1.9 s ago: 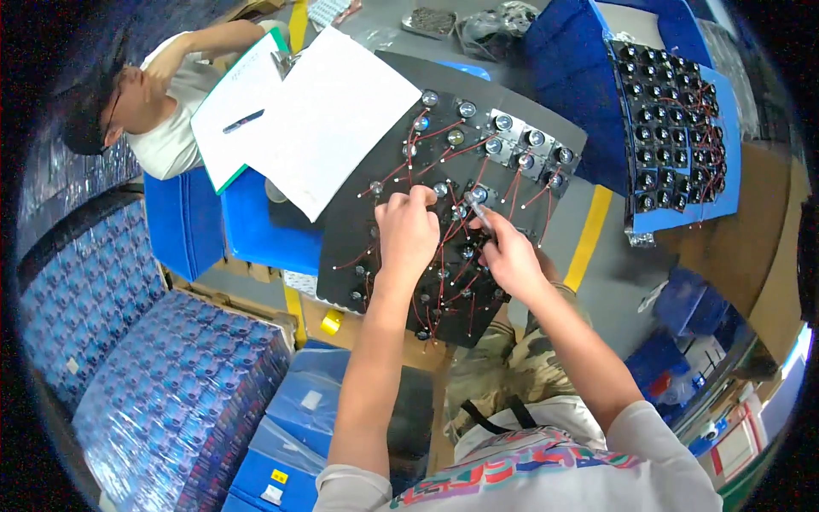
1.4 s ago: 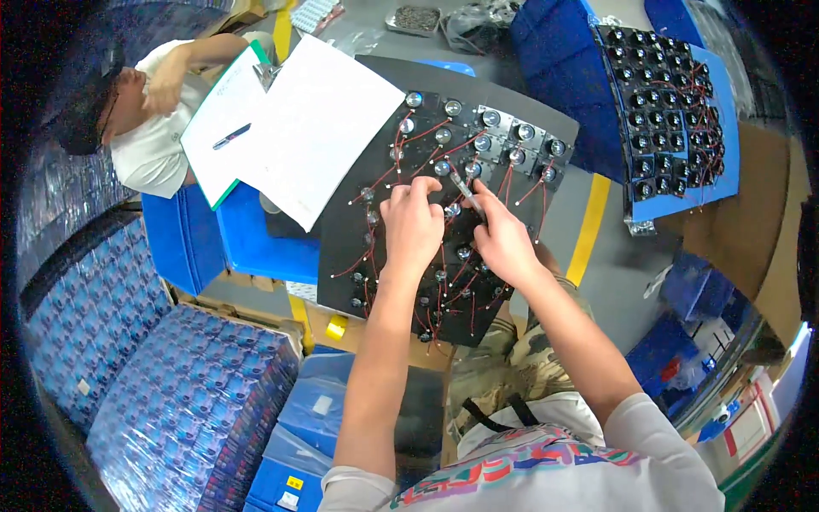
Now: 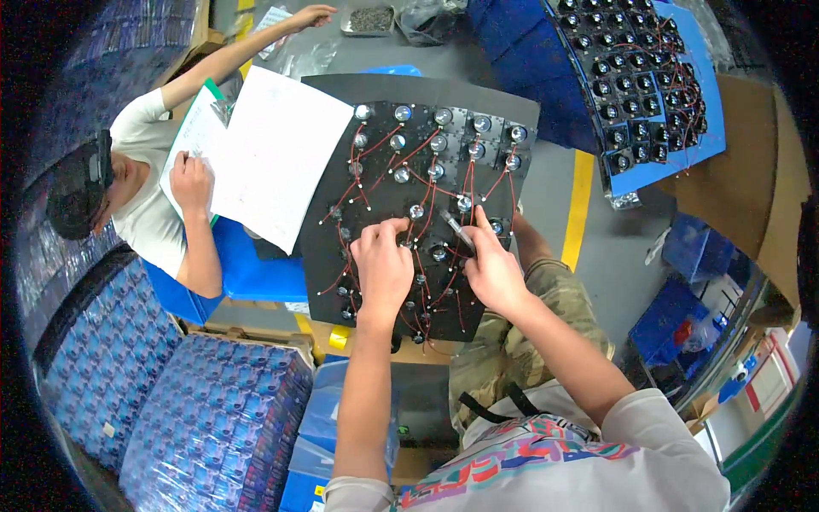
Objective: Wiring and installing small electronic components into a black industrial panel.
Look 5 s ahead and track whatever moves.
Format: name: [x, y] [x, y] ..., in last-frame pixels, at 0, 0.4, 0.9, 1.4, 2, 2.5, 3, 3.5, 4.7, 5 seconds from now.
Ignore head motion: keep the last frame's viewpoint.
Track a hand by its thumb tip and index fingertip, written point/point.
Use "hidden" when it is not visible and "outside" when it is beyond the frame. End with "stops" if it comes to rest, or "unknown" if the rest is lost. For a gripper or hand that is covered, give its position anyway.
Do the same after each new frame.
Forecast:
slim grey marker pen: [458, 230] [463, 216] [467, 197] [491, 257] [483, 249] [487, 226] [484, 264] [644, 273] hidden hidden
left hand: [396, 249]/[403, 223] [401, 247]/[406, 221] [428, 234]/[435, 208] [445, 268]/[451, 247] [462, 232]/[474, 207] [461, 220]/[475, 193] [428, 273]/[436, 241] [485, 278]/[487, 261] [548, 297]/[541, 289] [499, 317]/[498, 309]
right hand: [475, 262]/[468, 230] [476, 250]/[471, 215] [475, 233]/[476, 194] [508, 280]/[501, 257] [500, 274]/[493, 250] [500, 255]/[496, 227] [503, 289]/[497, 271] [645, 269]/[634, 267] [665, 262]/[664, 261] [612, 262]/[608, 251]

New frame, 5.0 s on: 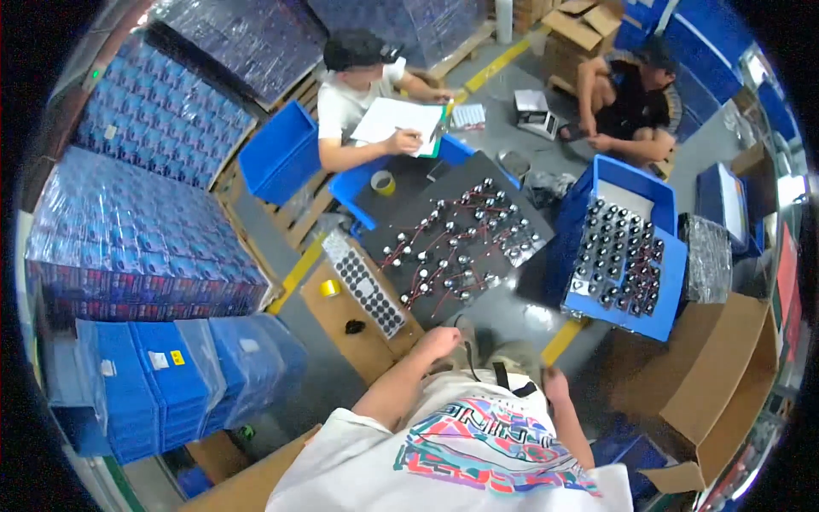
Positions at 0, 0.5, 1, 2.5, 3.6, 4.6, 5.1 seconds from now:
left hand: [458, 339]/[460, 338] [429, 283]/[430, 274] [435, 223]/[424, 203] [438, 220]/[439, 191] [435, 239]/[431, 219] [451, 246]/[448, 222] [454, 246]/[453, 221]
right hand: [545, 375]/[546, 370] [518, 357]/[525, 347] [499, 361]/[514, 349] [492, 368]/[512, 361] stops

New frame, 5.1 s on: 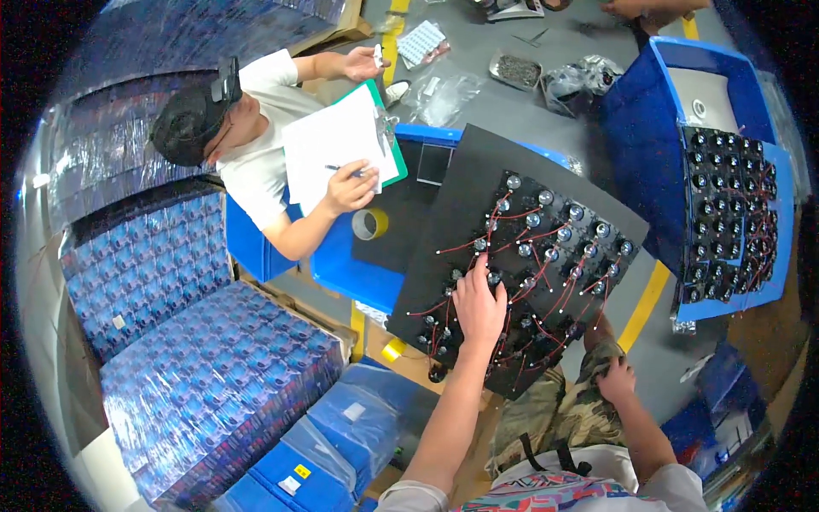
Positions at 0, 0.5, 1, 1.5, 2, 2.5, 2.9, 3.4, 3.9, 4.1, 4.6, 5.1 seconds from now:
large black board with wired components: [516, 260] [516, 260] [516, 260] [516, 260] [516, 260] [516, 260] [516, 260] [516, 260] [516, 260] [516, 260] [515, 262] [486, 282]
left hand: [499, 286]/[480, 255] [503, 283]/[483, 254] [503, 283]/[481, 254] [509, 306]/[494, 288] [585, 396]/[582, 390] [557, 348]/[547, 332] [561, 372]/[551, 364] [577, 391]/[576, 379] [571, 392]/[572, 377] [578, 389]/[581, 374] [575, 388]/[571, 374] [551, 414]/[548, 401]
right hand: [598, 379]/[617, 355] [599, 380]/[618, 356] [598, 378]/[620, 355] [605, 378]/[623, 355] [611, 376]/[628, 353] [627, 373]/[640, 351] [626, 367]/[637, 346] [635, 369]/[643, 355] [629, 193]/[624, 185] [630, 194]/[625, 186] [661, 213]/[655, 207] [623, 241]/[619, 233]

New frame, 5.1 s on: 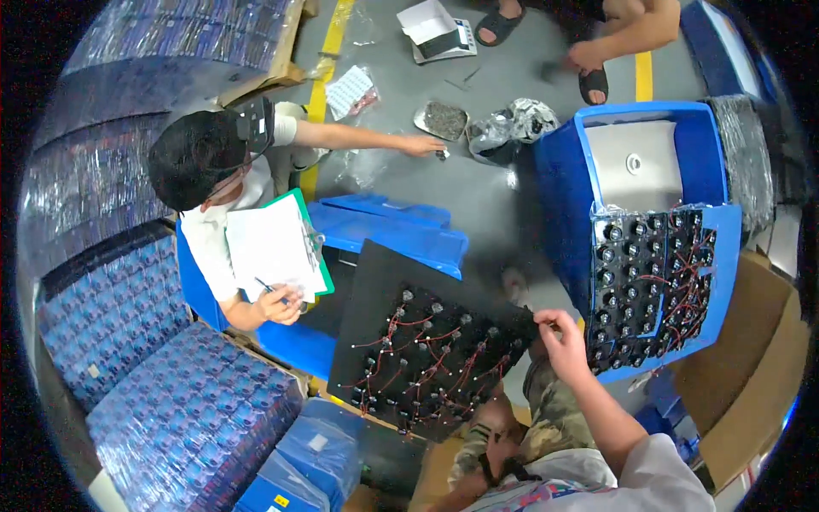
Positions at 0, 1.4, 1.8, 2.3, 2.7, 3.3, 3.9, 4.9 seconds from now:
small white and black plastic component: [442, 152] [432, 124] [429, 162] [393, 238] [377, 225] [372, 229] [386, 224] [394, 208]
large black board with wired components: [426, 346] [443, 338] stops
left hand: [503, 437]/[501, 426] [532, 449]/[535, 436] [472, 424]/[478, 407] [395, 258]/[390, 229] [369, 241]/[366, 215] [368, 241]/[364, 218] [376, 244]/[376, 216] [385, 233]/[372, 218]
right hand: [542, 326]/[539, 319] [437, 128]/[451, 124] [446, 170]/[453, 167] [411, 264]/[400, 252] [390, 241]/[370, 211] [382, 238]/[372, 224] [394, 238]/[390, 213] [396, 206]/[401, 187]

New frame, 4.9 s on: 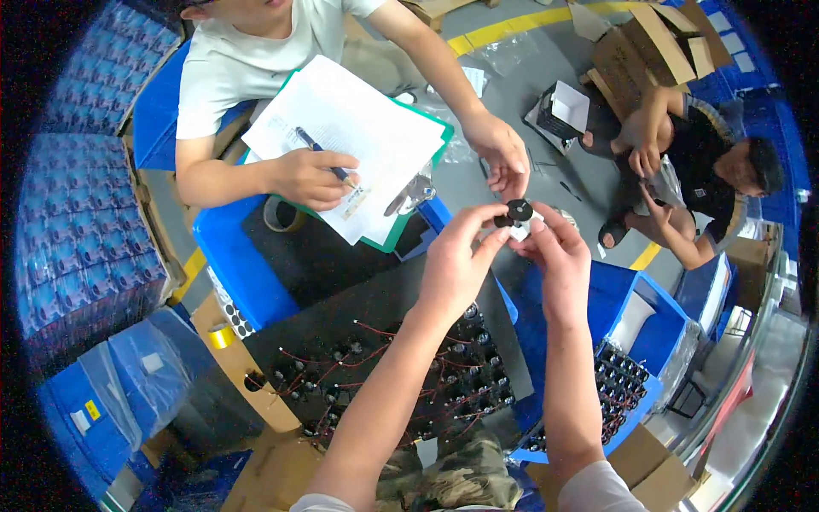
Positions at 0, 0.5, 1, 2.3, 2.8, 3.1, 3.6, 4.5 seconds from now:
small white and black plastic component: [518, 218] [505, 222] [552, 202] [348, 93] stops
left hand: [505, 234]/[501, 208] [482, 211]/[485, 194] [546, 226]/[538, 197] [491, 330]/[486, 299] [436, 481]/[436, 457] [431, 478]/[437, 466] [438, 483]/[442, 472] [407, 466]/[407, 455]
right hand: [539, 222]/[536, 206] [516, 241]/[528, 227] [535, 230]/[560, 207] [547, 263]/[563, 254] [489, 454]/[494, 452] [467, 457]/[469, 451] [463, 465]/[467, 458] [475, 450]/[479, 443]

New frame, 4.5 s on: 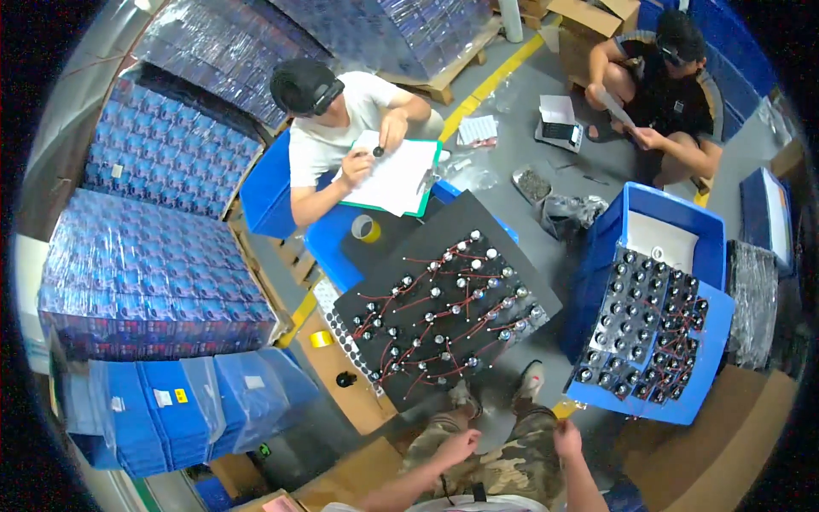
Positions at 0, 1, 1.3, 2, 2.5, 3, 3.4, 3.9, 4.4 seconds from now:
left hand: [478, 444]/[480, 435] [457, 442]/[449, 438] [463, 451]/[459, 446] [429, 305]/[421, 284] [442, 302]/[436, 279] [448, 303]/[441, 279] [441, 296]/[432, 275] [461, 333]/[451, 296] [460, 324]/[447, 286]
right hand: [554, 430]/[558, 424] [530, 439]/[545, 431] [532, 444]/[548, 437] [521, 458]/[551, 438] stops

